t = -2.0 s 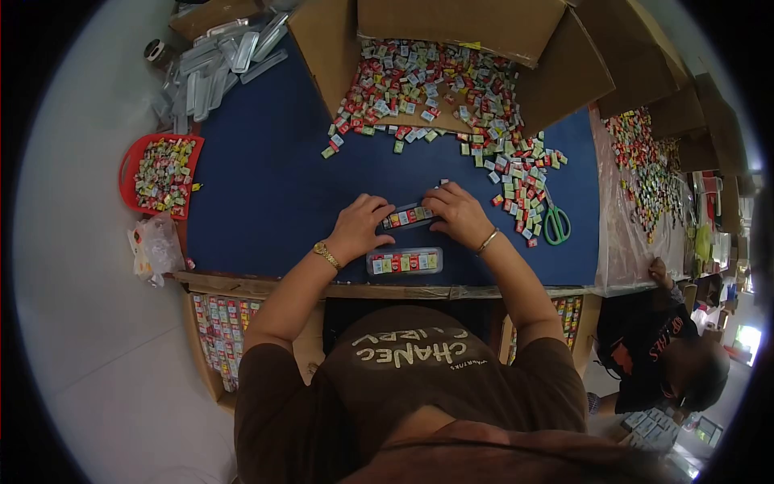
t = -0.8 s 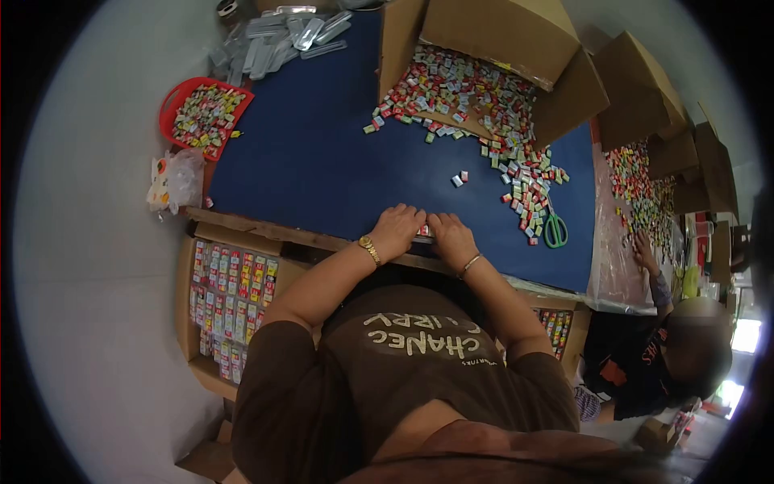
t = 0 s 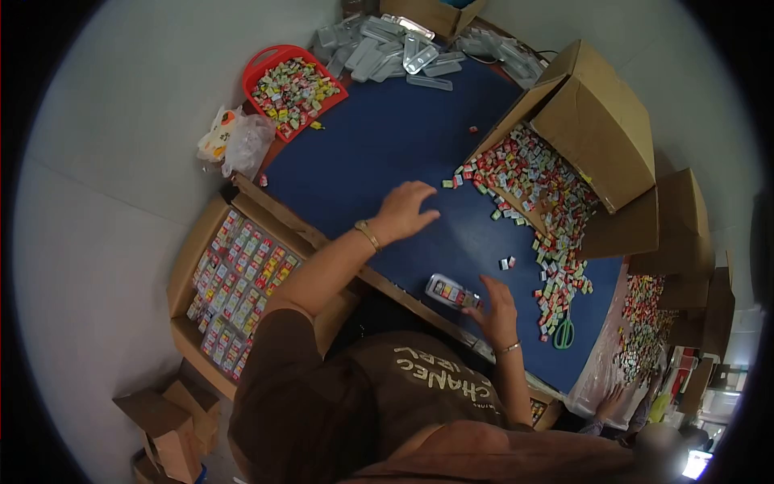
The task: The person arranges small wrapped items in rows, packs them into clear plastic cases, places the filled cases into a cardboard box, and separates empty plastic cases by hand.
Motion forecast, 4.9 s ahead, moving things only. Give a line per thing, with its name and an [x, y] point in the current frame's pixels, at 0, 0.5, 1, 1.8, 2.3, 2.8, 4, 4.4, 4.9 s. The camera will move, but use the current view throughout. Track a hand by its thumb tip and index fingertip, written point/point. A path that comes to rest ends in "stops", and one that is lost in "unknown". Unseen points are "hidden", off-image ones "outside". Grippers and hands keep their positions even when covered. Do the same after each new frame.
clear plastic case: hidden hidden hidden [394, 228] [392, 232] [396, 237] [477, 270] [473, 275] [473, 275]
thin stack of clear plastic cases: hidden hidden [381, 165] hidden hidden hidden [361, 207] stops
thick stack of clear plastic cases: hidden hidden [363, 155] [347, 174] stops
left hand: [436, 215]/[433, 191] [386, 84]/[388, 68] [367, 177]/[370, 171] [416, 235]/[431, 232] [409, 228]/[424, 224] [412, 235]/[421, 226] [478, 261]/[486, 253] [497, 211]/[506, 199] [486, 244]/[496, 235]
right hand: [467, 308]/[483, 277] [494, 316]/[500, 308] [496, 314]/[501, 308] [415, 267]/[426, 254] [402, 280]/[406, 278] [407, 290]/[402, 284] [504, 272]/[509, 257] [534, 219]/[547, 204] [511, 263]/[516, 251]

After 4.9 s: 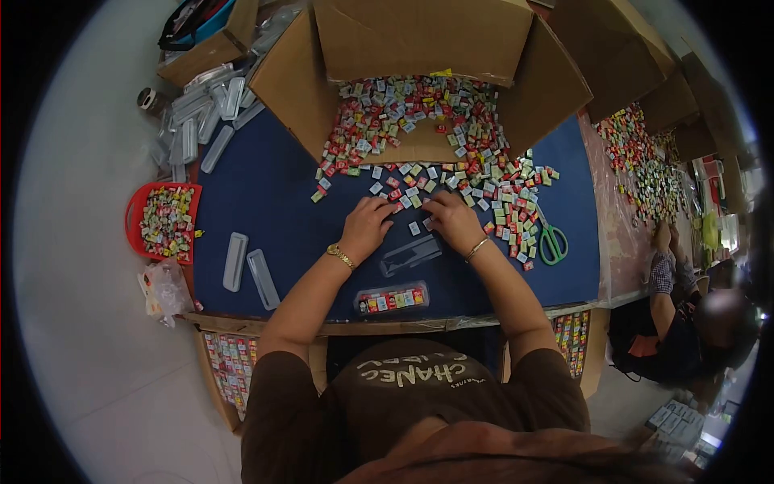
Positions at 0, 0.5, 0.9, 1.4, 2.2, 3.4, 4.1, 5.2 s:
clear plastic case: [411, 255] [411, 255] [411, 255] [411, 255] [411, 255] [411, 255] [411, 253] [390, 293]
row of small wrapped items: hidden [405, 229] [409, 229] [410, 229] [411, 230] [407, 224] [409, 256] [387, 301]
left hand: [391, 224]/[394, 208] [398, 235]/[394, 224] [392, 215]/[395, 205] [388, 239]/[391, 222] [403, 241]/[405, 226] [396, 237]/[401, 221] [385, 263]/[390, 254] [364, 314]/[373, 287]
right hand: [431, 223]/[427, 208] [422, 230]/[419, 218] [434, 228]/[430, 216] [429, 213]/[427, 199] [420, 231]/[419, 219] [425, 228]/[416, 219] [432, 256]/[434, 248] [420, 306]/[414, 296]

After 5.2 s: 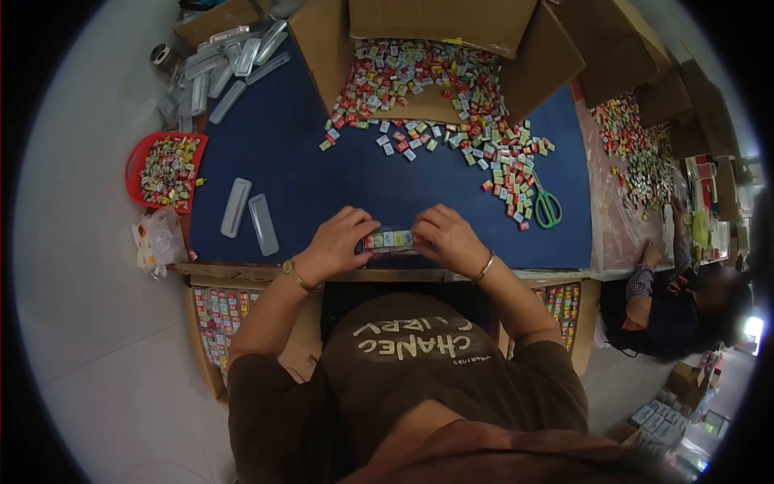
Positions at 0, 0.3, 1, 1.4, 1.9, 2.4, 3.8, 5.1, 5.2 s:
clear plastic case: [391, 240] [387, 245] [401, 237] [385, 244] [214, 394] [235, 379] [237, 380] hidden hidden
thin stack of clear plastic cases: [264, 225] [264, 225] [264, 225] [264, 225] [264, 225] [264, 225] [264, 225] [358, 219] [357, 220]
row of small wrapped items: [391, 240] [386, 248] [398, 242] [381, 251] [211, 398] [233, 382] [236, 381] hidden hidden
left hand: [366, 253]/[377, 225] [369, 260]/[375, 224] [389, 239]/[388, 233] [374, 248]/[374, 243] [222, 408]/[213, 404] [243, 393]/[232, 386] [232, 380]/[233, 375] [355, 237]/[347, 226] [358, 236]/[353, 229]
right hand: [423, 247]/[418, 234] [417, 259]/[407, 227] [410, 238]/[403, 229] [399, 248]/[386, 231] [294, 293]/[268, 286] [291, 275]/[272, 270] [326, 271]/[317, 274] [362, 218]/[364, 218] [363, 219]/[365, 218]

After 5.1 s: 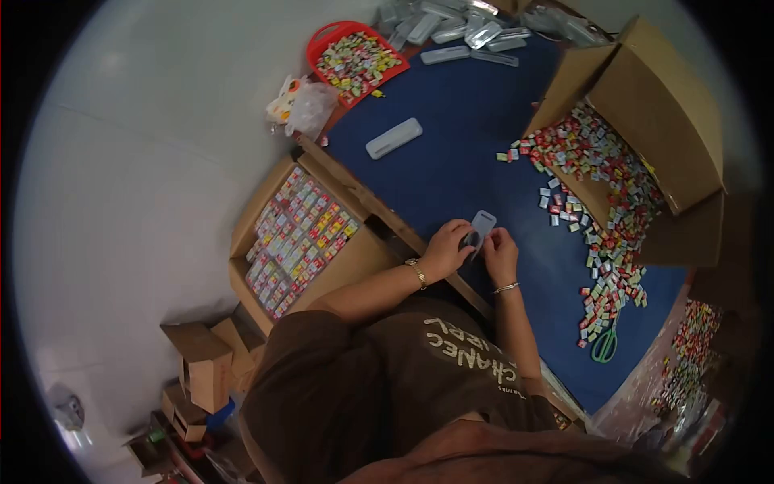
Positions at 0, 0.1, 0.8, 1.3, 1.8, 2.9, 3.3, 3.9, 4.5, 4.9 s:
thin stack of clear plastic cases: [479, 232] [478, 232] [468, 225] [439, 208] [418, 211] [414, 209] [410, 212] hidden hidden hidden
thick stack of clear plastic cases: [394, 138] [394, 138] [394, 138] [394, 138] [394, 138] [394, 138] [394, 138] [395, 132] [395, 168] [395, 183]
clear plastic case: hidden hidden hidden [455, 197] [419, 172] stops
clear plastic case: hidden hidden hidden hidden hidden hidden hidden [452, 136] [433, 144] [433, 144]
left hand: [471, 244]/[472, 231] [473, 245]/[473, 237] [465, 238]/[467, 223] [430, 221]/[439, 213] [421, 220]/[428, 203] [411, 225]/[420, 210] [407, 214]/[415, 201] [384, 147]/[380, 131] [393, 179]/[400, 167] [397, 196]/[402, 181]
right hand: [485, 235]/[486, 236] [486, 236]/[487, 237] [459, 244]/[463, 241] [457, 225]/[461, 226] [427, 234]/[427, 228] [428, 230]/[432, 228] [412, 226]/[413, 221] [446, 153]/[452, 155] [400, 187]/[405, 178] [402, 208]/[402, 202]

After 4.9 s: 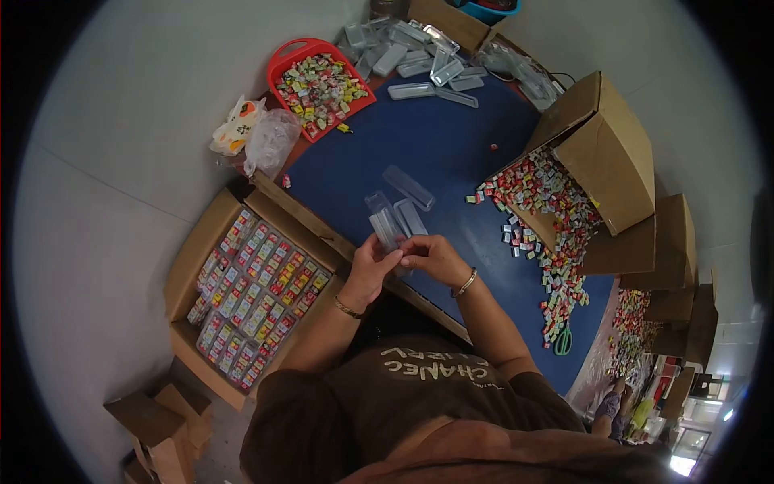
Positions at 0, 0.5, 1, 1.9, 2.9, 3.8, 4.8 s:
thick stack of clear plastic cases: [388, 235] [380, 242] [361, 236] [359, 238] [364, 246] [370, 253] [363, 253]
left hand: [399, 251]/[398, 233] [387, 254]/[388, 237] [379, 244]/[375, 231] [376, 244]/[374, 235] [379, 253]/[378, 239] [386, 265]/[383, 246] [377, 259]/[374, 244]
right hand: [401, 262]/[399, 255] [399, 257]/[397, 258] [389, 246]/[391, 241] [390, 231]/[393, 220] [384, 268]/[384, 264] [391, 276]/[388, 274] [403, 246]/[405, 239]

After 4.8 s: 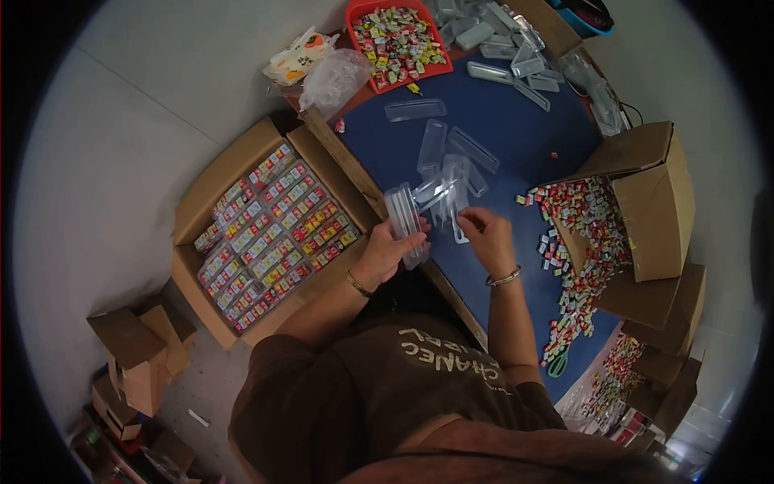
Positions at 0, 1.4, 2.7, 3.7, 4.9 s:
thick stack of clear plastic cases: [406, 224] [407, 223] [402, 224] [417, 226] [428, 259]
left hand: [421, 234]/[421, 217] [422, 235]/[422, 217] [417, 236]/[418, 215] [425, 239]/[427, 224] [436, 266]/[435, 251]
right hand: [450, 228]/[453, 222] [454, 222]/[460, 219] [435, 231]/[441, 223] [431, 264]/[431, 259] [482, 241]/[480, 242]

